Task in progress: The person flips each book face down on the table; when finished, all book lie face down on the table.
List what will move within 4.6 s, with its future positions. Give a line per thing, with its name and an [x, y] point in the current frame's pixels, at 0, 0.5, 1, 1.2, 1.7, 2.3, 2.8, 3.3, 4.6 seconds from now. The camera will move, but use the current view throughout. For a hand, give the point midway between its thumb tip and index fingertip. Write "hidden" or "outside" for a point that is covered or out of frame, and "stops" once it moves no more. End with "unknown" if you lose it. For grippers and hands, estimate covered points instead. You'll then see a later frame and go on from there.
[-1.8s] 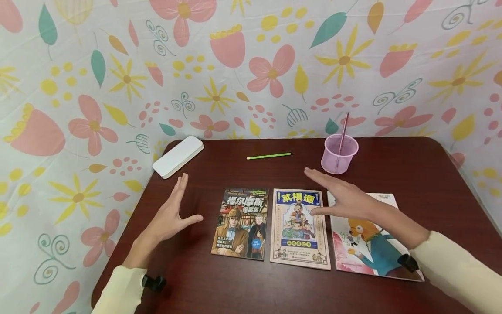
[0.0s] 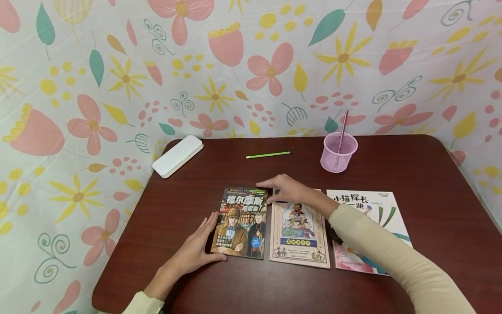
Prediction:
black Sherlock Holmes book: [241, 222] [241, 221] [241, 220] [241, 220] [241, 220] [241, 220] [241, 218] [240, 214] [237, 184]
left hand: [232, 234] [231, 233] [230, 232] [230, 231] [229, 231] [229, 232] [229, 232] [226, 229] [213, 205]
right hand: [269, 194] [269, 195] [269, 194] [268, 194] [269, 194] [268, 194] [269, 193] [267, 190] [276, 167]

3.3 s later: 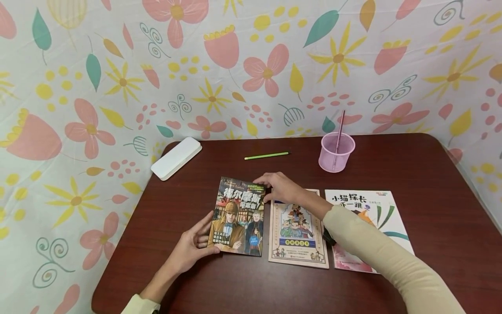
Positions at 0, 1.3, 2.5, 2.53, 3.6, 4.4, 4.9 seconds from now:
black Sherlock Holmes book: [238, 215] [234, 185] [234, 186] [234, 187] [246, 202] stops
left hand: [225, 230] [211, 207] [209, 207] [210, 208] [228, 230] [235, 239] [235, 238]
right hand: [265, 191] [274, 168] [274, 161] [274, 161] [269, 171] stops

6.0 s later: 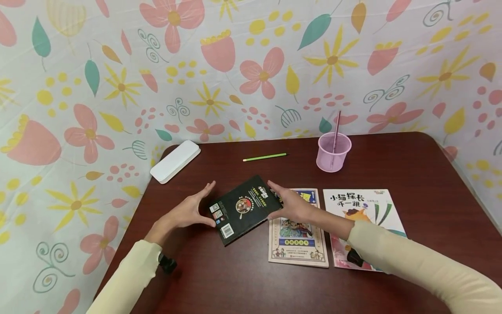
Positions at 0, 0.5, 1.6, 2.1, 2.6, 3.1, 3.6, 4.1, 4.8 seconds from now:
black Sherlock Holmes book: [245, 207] [245, 207] [243, 209] [241, 210] [240, 212] [240, 214] [240, 217] stops
left hand: [224, 202] [232, 209] [229, 214] [228, 218] [227, 223] [227, 229] [228, 234] [229, 238] [228, 239]
right hand: [276, 198] [278, 200] [278, 196] [275, 193] [272, 190] stops

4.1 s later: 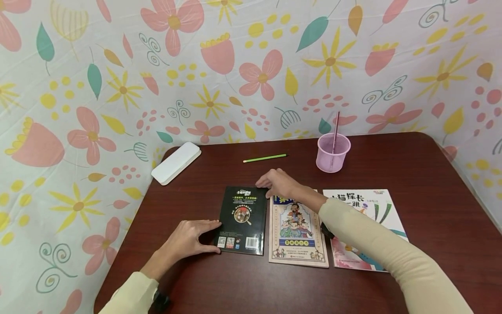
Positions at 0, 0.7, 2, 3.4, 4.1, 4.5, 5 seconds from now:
left hand: [230, 238] [229, 240] [242, 197] [282, 243] [284, 241] [283, 240] [281, 238]
right hand: [269, 190] [268, 190] [302, 186] [318, 196] stops

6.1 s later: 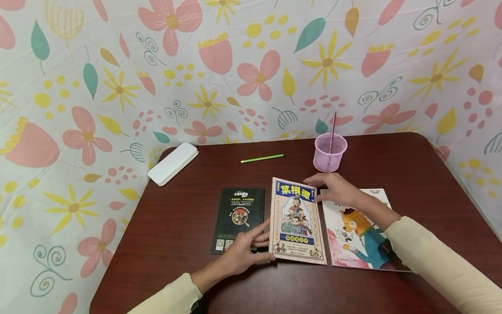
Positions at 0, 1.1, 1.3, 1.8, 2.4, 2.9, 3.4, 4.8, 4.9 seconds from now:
beige book with blue title panel: [296, 219] [288, 198] [286, 191] [281, 179] [280, 180] [282, 186] [285, 192] [293, 206] [293, 207]
left hand: [282, 237] [267, 222] [262, 218] [256, 209] [252, 207] [252, 211] [255, 217] [280, 244] [281, 245]
right hand: [317, 190] [320, 171] [321, 168] [322, 158] [324, 154] [320, 158] [315, 161] [312, 173] [312, 173]

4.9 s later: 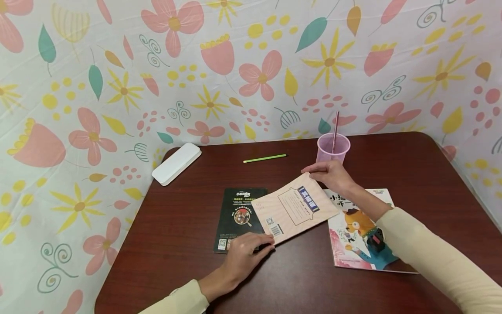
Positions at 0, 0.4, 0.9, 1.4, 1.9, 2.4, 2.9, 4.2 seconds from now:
left hand: [282, 245] [283, 245] [284, 247] [285, 250] [273, 220] [271, 210] [272, 214] [272, 223]
right hand: [314, 173] [312, 173] [309, 176] [307, 179] [312, 179] [326, 198] [332, 202] [331, 200]

